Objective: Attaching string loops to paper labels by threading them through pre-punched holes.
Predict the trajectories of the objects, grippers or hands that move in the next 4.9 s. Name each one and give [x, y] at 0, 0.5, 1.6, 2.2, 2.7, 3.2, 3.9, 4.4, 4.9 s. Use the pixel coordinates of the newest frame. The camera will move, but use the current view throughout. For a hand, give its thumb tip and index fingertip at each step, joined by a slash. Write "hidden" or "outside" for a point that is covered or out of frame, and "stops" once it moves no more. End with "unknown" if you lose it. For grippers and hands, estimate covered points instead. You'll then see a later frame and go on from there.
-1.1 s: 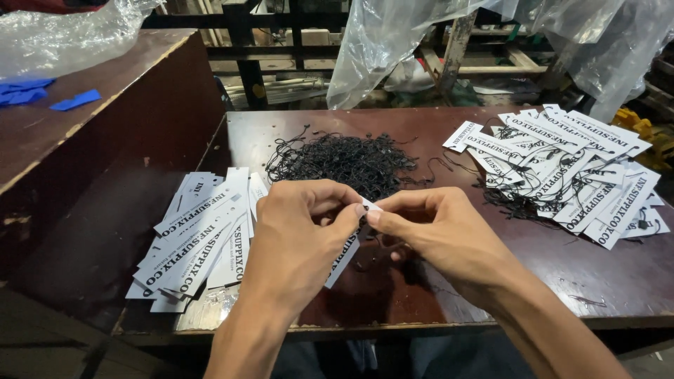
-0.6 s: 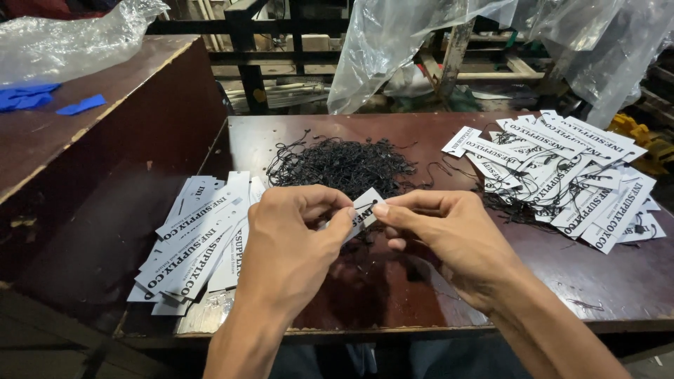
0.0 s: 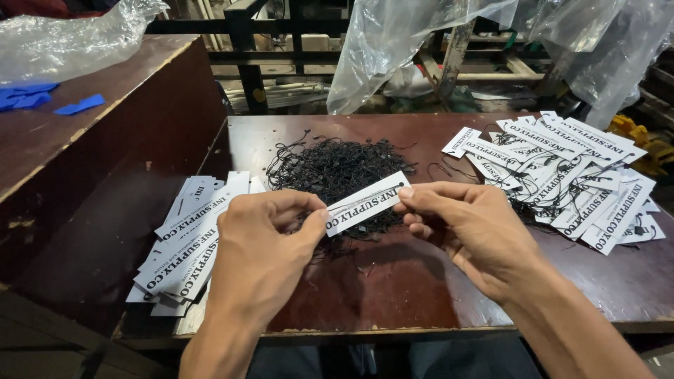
white printed paper label: [365, 203] [385, 192] [457, 153] [520, 124] [527, 125] [532, 122] hidden hidden hidden
black string loop: [364, 199] [381, 189] hidden hidden hidden hidden hidden hidden hidden
black string loop: hidden hidden [433, 219] [433, 219] [433, 219] [433, 219] [433, 219] [428, 220] [413, 222]
left hand: [323, 215]/[336, 221] [299, 215]/[310, 229] [307, 244]/[300, 216] [307, 248]/[303, 228] [306, 247]/[305, 232] [307, 249]/[304, 231] [309, 238]/[308, 224] [328, 218]/[323, 203] [354, 209]/[356, 200]
right hand: [401, 196]/[398, 194] [427, 188]/[421, 184] [499, 159]/[495, 163] [542, 128]/[546, 135] [547, 126]/[553, 133] [546, 124]/[550, 134] [524, 155]/[528, 145] [435, 220]/[428, 217] [438, 218]/[442, 236]

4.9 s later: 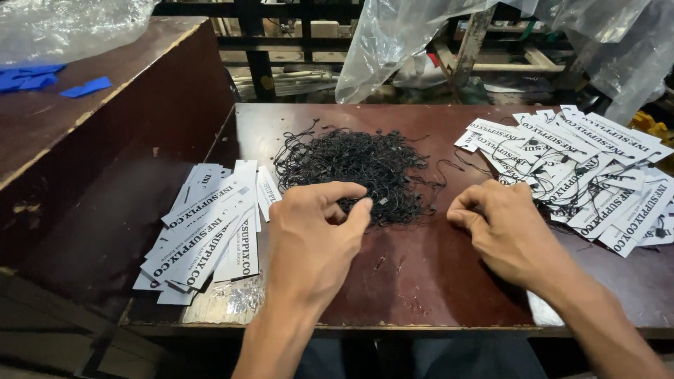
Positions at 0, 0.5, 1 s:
black string loop: [427, 216] [406, 218] [375, 204]
left hand: [366, 201]/[368, 192] [408, 198]/[414, 212] [362, 237]/[380, 247]
right hand: [450, 213]/[453, 231] [401, 231]/[400, 232] [386, 169]/[362, 185]

